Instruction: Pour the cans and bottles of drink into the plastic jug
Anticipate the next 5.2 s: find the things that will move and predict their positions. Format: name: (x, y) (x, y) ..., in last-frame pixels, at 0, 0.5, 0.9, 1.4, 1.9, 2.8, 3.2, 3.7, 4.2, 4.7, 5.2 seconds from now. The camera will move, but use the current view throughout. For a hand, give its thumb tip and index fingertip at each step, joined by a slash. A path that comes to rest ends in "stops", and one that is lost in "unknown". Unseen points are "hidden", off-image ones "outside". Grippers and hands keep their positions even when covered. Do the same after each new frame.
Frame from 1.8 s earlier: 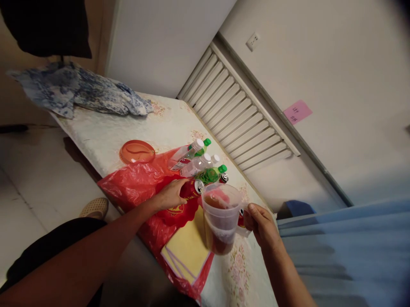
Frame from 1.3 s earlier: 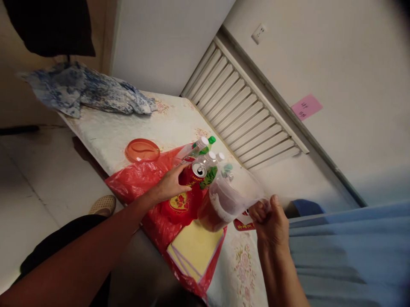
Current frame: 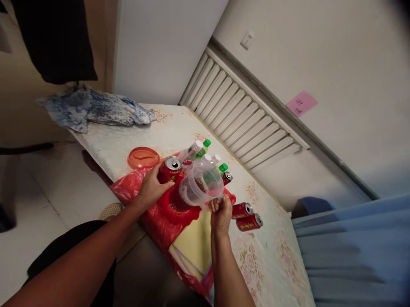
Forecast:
red drink can: (169, 170) (163, 203) (196, 234) (229, 261) (261, 257) (262, 239) (264, 237) (263, 233) stops
left hand: (173, 180)/(166, 162) (167, 218)/(158, 194) (195, 252)/(192, 221) (224, 279)/(225, 242) (210, 233)/(209, 224) stops
right hand: (225, 194)/(221, 207) (229, 197)/(221, 200) (214, 254)/(220, 229) (228, 282)/(234, 252) (259, 262)/(263, 250) (260, 240)/(264, 236) (262, 237)/(265, 233) (261, 235)/(265, 231) (255, 239)/(261, 234) stops

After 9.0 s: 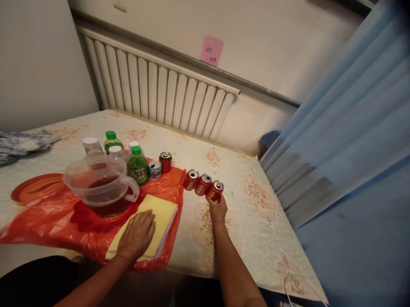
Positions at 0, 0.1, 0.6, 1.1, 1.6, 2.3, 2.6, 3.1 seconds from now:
right hand: (210, 198)/(215, 193) (210, 198)/(215, 193) (214, 205)/(217, 202) (201, 215)/(198, 222) (202, 215)/(198, 215) (167, 167)/(174, 160) (161, 160)/(171, 153) (169, 158)/(176, 152)

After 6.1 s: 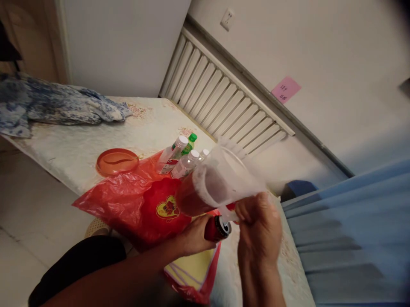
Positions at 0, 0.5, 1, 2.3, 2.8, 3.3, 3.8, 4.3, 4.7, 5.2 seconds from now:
clear plastic jug: (215, 183) hidden hidden (238, 234) (236, 231) (236, 230) (236, 231) (238, 232) stops
red can with black rim: hidden (215, 219) (203, 202) (197, 198) stops

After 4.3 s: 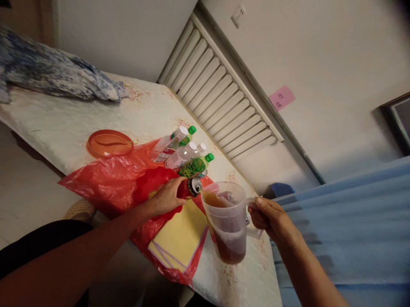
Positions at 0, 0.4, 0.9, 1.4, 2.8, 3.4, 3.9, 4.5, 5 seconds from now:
clear plastic jug: (226, 222) (227, 222) (227, 223) (227, 223) (225, 221) (222, 220) (224, 211) (207, 186) (183, 174)
red can with black rim: (190, 188) (190, 188) (190, 188) (189, 189) (190, 189) (190, 188) (189, 188) (165, 157) (152, 152)
left hand: (184, 199)/(189, 181) (184, 199)/(189, 181) (184, 199)/(188, 182) (183, 199)/(188, 181) (183, 199)/(188, 181) (182, 199)/(188, 182) (183, 198)/(188, 182) (169, 168)/(161, 148) (160, 162)/(148, 145)
right hand: (256, 198)/(253, 215) (257, 198)/(254, 214) (257, 198)/(259, 217) (258, 198)/(258, 216) (255, 199)/(251, 215) (252, 200)/(248, 215) (259, 198)/(258, 217) (251, 187)/(248, 202) (211, 181)/(209, 195)

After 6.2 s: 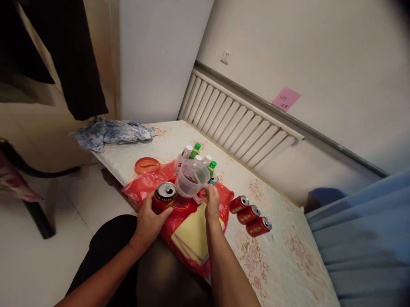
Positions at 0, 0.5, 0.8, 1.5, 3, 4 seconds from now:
red can with black rim: (163, 198) (202, 234) (219, 255) (261, 265) (272, 239) (271, 237)
left hand: (169, 205)/(158, 190) (202, 248)/(198, 222) (217, 270)/(218, 242) (216, 229)/(216, 219) (213, 229)/(213, 221) (212, 228)/(212, 219)
right hand: (212, 185)/(207, 191) (204, 254)/(210, 227) (217, 274)/(220, 244) (260, 269)/(263, 257) (265, 243)/(272, 239) (264, 242)/(270, 239)

